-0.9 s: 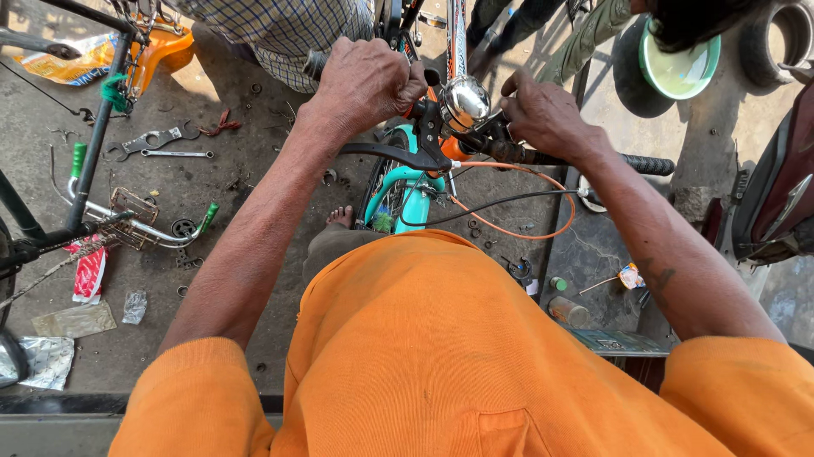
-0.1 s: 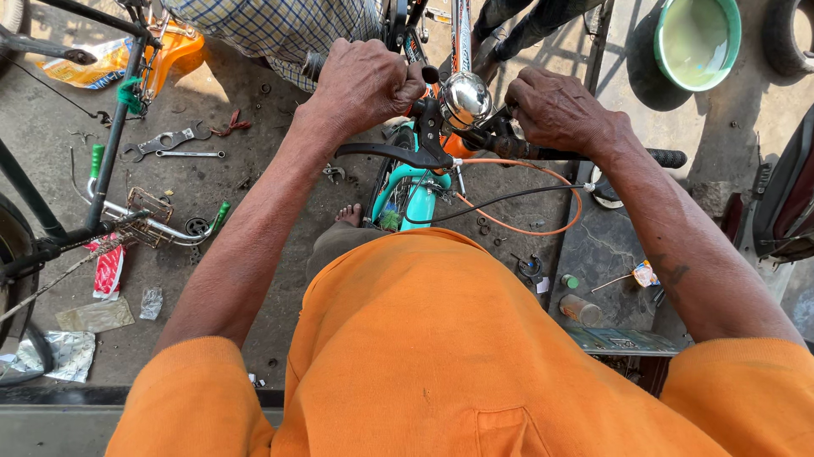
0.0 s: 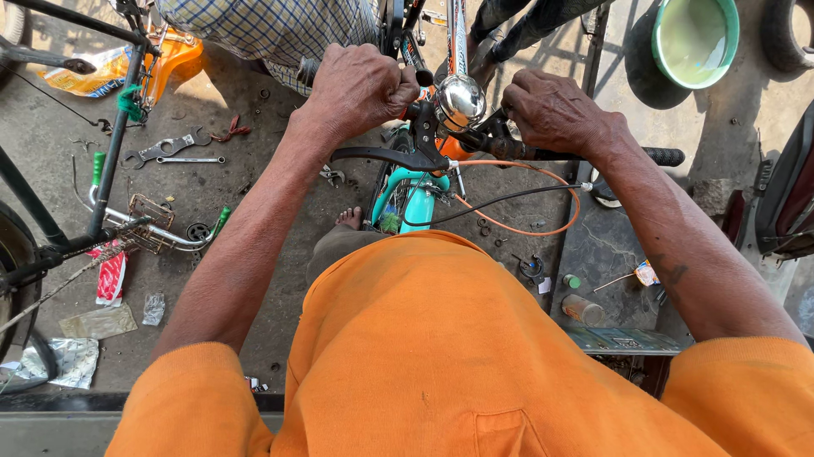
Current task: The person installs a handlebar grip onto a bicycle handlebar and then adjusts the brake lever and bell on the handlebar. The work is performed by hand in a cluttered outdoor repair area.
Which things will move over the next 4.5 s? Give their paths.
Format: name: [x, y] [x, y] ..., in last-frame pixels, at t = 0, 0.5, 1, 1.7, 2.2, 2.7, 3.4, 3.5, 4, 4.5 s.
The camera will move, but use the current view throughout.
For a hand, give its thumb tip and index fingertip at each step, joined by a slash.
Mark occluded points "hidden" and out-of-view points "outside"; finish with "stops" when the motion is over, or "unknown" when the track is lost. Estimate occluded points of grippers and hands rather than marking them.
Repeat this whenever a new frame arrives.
teal and orange bicycle with chrome bell: [440, 150] [434, 150] [431, 150] [429, 145] [426, 143] [427, 142] [434, 136] [436, 138] [458, 135] [459, 151]
left hand: [399, 82]/[370, 106] [393, 85]/[361, 110] [395, 75]/[355, 107] [394, 71]/[353, 106] [385, 72]/[348, 102] [389, 68]/[350, 103] [394, 64]/[357, 97] [398, 65]/[361, 97] [426, 73]/[404, 90] [442, 89]/[416, 106]
right hand: [513, 110]/[516, 104] [502, 106]/[503, 100] [497, 102]/[498, 89] [504, 101]/[493, 97] [499, 95]/[496, 92] [494, 96]/[486, 92] [492, 92]/[503, 97] [501, 96]/[513, 107] [509, 90]/[533, 101] [533, 104]/[547, 118]

